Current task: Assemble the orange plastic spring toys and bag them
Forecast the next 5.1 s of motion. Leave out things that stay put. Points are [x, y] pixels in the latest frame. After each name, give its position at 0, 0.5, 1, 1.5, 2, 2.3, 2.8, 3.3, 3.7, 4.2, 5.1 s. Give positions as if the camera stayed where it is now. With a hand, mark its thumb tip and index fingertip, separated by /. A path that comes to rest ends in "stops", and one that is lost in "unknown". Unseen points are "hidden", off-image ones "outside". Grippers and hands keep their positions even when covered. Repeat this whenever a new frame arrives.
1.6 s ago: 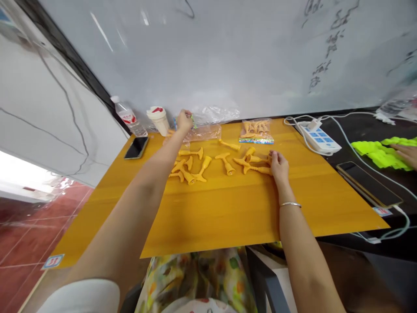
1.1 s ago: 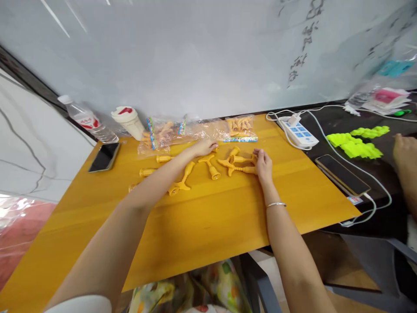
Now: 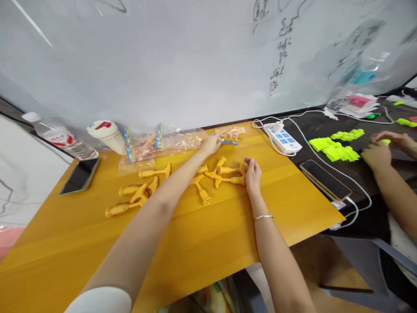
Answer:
clear plastic bag with colorful header: [229, 136] [224, 147] [229, 156] [240, 143] [215, 119] [212, 128] [206, 142] stops
orange T-handle with metal spiral: hidden hidden hidden hidden hidden hidden hidden [135, 206] [135, 206] [135, 206] [143, 211]
orange plastic cone sleeve: hidden hidden hidden hidden hidden hidden hidden [112, 215] [112, 215] [112, 215] [125, 216]
bunch of orange plastic spring toys: [232, 133] [230, 149] [234, 161] [244, 164] [243, 168] [243, 168] [243, 168] [243, 168] [241, 172] [245, 169] [234, 175]
left hand: [219, 142]/[222, 136] [206, 145]/[204, 141] [218, 157]/[217, 156] [237, 123]/[233, 130] [189, 104]/[193, 109] unknown
right hand: [253, 160]/[245, 160] [250, 160]/[251, 154] [251, 159]/[249, 155] [268, 158]/[262, 159] [266, 160]/[265, 158] [267, 161]/[266, 158] [261, 161]/[261, 155] [189, 196]/[187, 184] [200, 194]/[197, 185] [210, 179]/[211, 174] [153, 209]/[151, 197]

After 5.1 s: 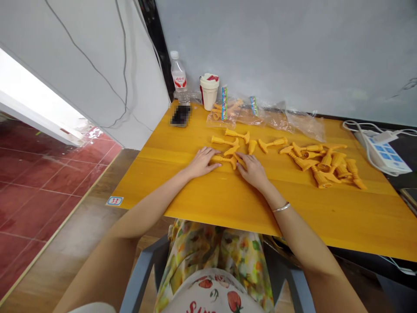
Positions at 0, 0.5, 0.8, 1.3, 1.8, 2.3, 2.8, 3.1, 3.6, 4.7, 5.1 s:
orange T-handle with metal spiral: [230, 161] [233, 168] [235, 171] [237, 171] [237, 171] [237, 166] [240, 160] [241, 160] [234, 161] [247, 161] [229, 170]
orange plastic cone sleeve: [218, 158] [218, 164] [220, 165] [221, 166] [221, 166] [218, 161] [223, 158] [222, 161] [215, 161] [204, 152] [208, 152]
left hand: [221, 165]/[221, 154] [221, 167]/[223, 162] [223, 169]/[225, 161] [224, 166]/[223, 157] [224, 171]/[224, 163] [222, 166]/[222, 161] [226, 163]/[226, 157] [227, 163]/[228, 158] [220, 150]/[217, 161] [214, 156]/[208, 155] [210, 155]/[213, 147]
right hand: [238, 163]/[235, 153] [249, 160]/[245, 150] [246, 159]/[243, 149] [246, 162]/[242, 155] [251, 159]/[249, 154] [252, 156]/[249, 151] [244, 158]/[244, 147] [242, 162]/[242, 152] [241, 170]/[236, 173] [245, 164]/[237, 165] [228, 182]/[227, 177]

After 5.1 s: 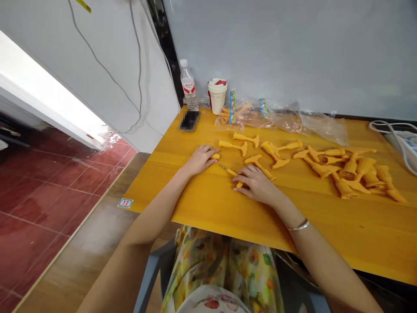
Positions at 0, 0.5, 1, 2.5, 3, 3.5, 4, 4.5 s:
orange T-handle with metal spiral: [236, 177] [233, 181] [232, 197] stops
orange T-handle with metal spiral: [240, 148] [240, 148] [253, 152] [232, 181] stops
orange T-handle with metal spiral: [254, 160] [254, 160] hidden [253, 162] [257, 171] [239, 185] [236, 150] [240, 155]
orange plastic cone sleeve: [225, 144] [225, 144] [240, 143] [214, 156] [214, 153] stops
orange plastic cone sleeve: [268, 175] [268, 175] hidden [268, 176] [243, 167] [227, 180] [215, 147] [218, 149]
left hand: [217, 160]/[220, 152] [209, 153]/[217, 144] [235, 142]/[239, 140] [202, 164]/[212, 156] [215, 168]/[221, 155] [224, 175]/[221, 178] [210, 132]/[210, 145] [215, 139]/[215, 147]
right hand: [235, 189]/[234, 183] [236, 184]/[235, 178] [262, 155]/[262, 147] [274, 169]/[257, 167] [247, 175]/[246, 166] [235, 187]/[245, 187] [246, 148]/[234, 144] [238, 160]/[241, 142]

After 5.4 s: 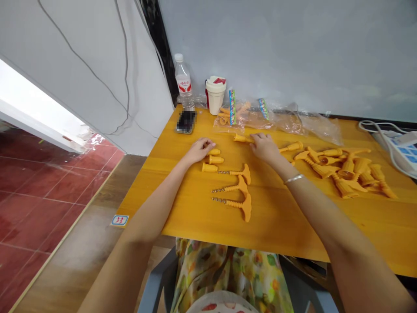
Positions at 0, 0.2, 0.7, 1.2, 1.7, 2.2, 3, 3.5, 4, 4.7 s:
orange T-handle with metal spiral: [253, 141] [248, 140] [246, 146] [247, 143] [242, 153] [243, 155] [238, 136] [238, 161] [248, 165] [248, 165]
orange plastic cone sleeve: [216, 160] [216, 160] [216, 160] [216, 160] [216, 160] [210, 160] [203, 154] stops
orange plastic cone sleeve: [214, 152] [214, 152] [214, 152] [214, 152] [214, 152] [211, 152] [205, 148] stops
orange plastic cone sleeve: [209, 168] [209, 168] [209, 168] [209, 168] [209, 168] [209, 169] [202, 163] stops
orange plastic cone sleeve: [240, 138] [238, 140] [226, 146] [202, 135] [212, 146] [209, 146] [206, 141] stops
left hand: [214, 145]/[212, 148] [210, 141]/[210, 142] [221, 149]/[223, 145] [202, 132]/[200, 136] [210, 142]/[211, 140] [196, 138]/[203, 139] [184, 134]/[196, 131] [186, 137]/[194, 132] [183, 135]/[189, 126] [262, 238]/[267, 198]
right hand: [252, 145]/[250, 138] [250, 141]/[247, 140] [234, 146]/[236, 144] [253, 150]/[242, 153] [254, 157]/[242, 159] [211, 143]/[213, 136] [229, 134]/[227, 130] [237, 161]/[231, 156] [283, 158]/[280, 149] [266, 172]/[262, 157]

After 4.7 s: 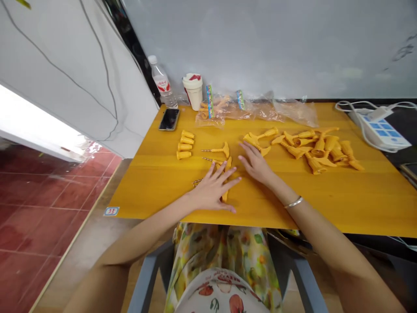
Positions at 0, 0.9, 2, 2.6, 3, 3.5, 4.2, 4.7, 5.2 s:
orange T-handle with metal spiral: [223, 193] [206, 183] stops
orange T-handle with metal spiral: [225, 163] [214, 159] stops
orange T-handle with metal spiral: [263, 150] [262, 150] [262, 201] [257, 173] stops
orange T-handle with metal spiral: hidden hidden [259, 141] [259, 141] [258, 137] [281, 132] [267, 214] [276, 155] [259, 157]
orange plastic cone sleeve: [251, 139] [250, 140] [247, 199] [234, 155] [245, 141] [244, 135] stops
orange plastic cone sleeve: [272, 132] [272, 132] [272, 132] [272, 132] [266, 135] [257, 139] [230, 198] [239, 142] [246, 140]
left hand: [236, 214]/[241, 179] [210, 186]/[213, 154] [246, 211]/[236, 196] [234, 158]/[237, 152] [239, 145]/[242, 141] [239, 140]/[248, 132] [242, 207]/[234, 207] [240, 145]/[245, 141] [245, 141]/[249, 139]
right hand: [241, 157]/[238, 144] [256, 156]/[258, 143] [279, 210]/[276, 211] [272, 171]/[257, 172] [263, 137]/[257, 134] [272, 133]/[280, 123] [276, 223]/[263, 222] [278, 146]/[271, 152] [262, 149]/[263, 146]

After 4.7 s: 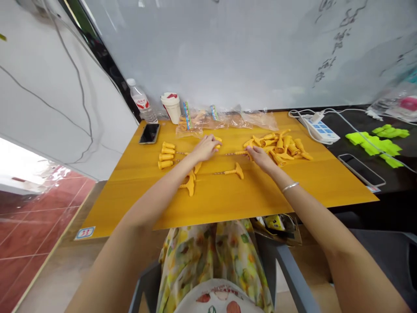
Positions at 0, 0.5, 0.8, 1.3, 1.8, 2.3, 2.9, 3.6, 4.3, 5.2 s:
orange T-handle with metal spiral: [235, 171] [235, 171] [235, 171] [235, 171] [235, 171] [235, 171] [235, 170] [235, 165] [230, 160] [230, 160]
orange T-handle with metal spiral: [245, 153] [234, 158] [234, 158] [234, 158] [234, 158] [234, 158] [234, 158] [233, 158] [229, 150] [229, 150]
orange T-handle with metal spiral: hidden [250, 142] [251, 142] [247, 156] [240, 222] [239, 189] [238, 180] [235, 179] [230, 172] [230, 172]
orange T-handle with metal spiral: hidden hidden hidden hidden hidden hidden [276, 154] [269, 153] [262, 179] [252, 200]
orange plastic cone sleeve: hidden hidden hidden [233, 160] [217, 213] [210, 155] [213, 152] [217, 149] stops
orange plastic cone sleeve: hidden hidden hidden hidden hidden hidden [281, 161] [266, 172] [245, 187] [185, 173]
left hand: [216, 149]/[221, 146] [221, 146]/[225, 144] [221, 148]/[225, 142] [232, 167]/[236, 154] [229, 227]/[223, 220] [212, 159]/[215, 156] [219, 151]/[225, 146] [227, 182]/[236, 176] [243, 195]/[248, 175] [199, 167]/[193, 175]
right hand: [246, 146]/[243, 152] [236, 151]/[237, 149] [257, 147]/[255, 145] [244, 162]/[244, 155] [242, 226]/[236, 230] [242, 207]/[242, 198] [247, 177]/[244, 178] [270, 156]/[273, 152] [255, 179]/[263, 164] [255, 210]/[252, 211]

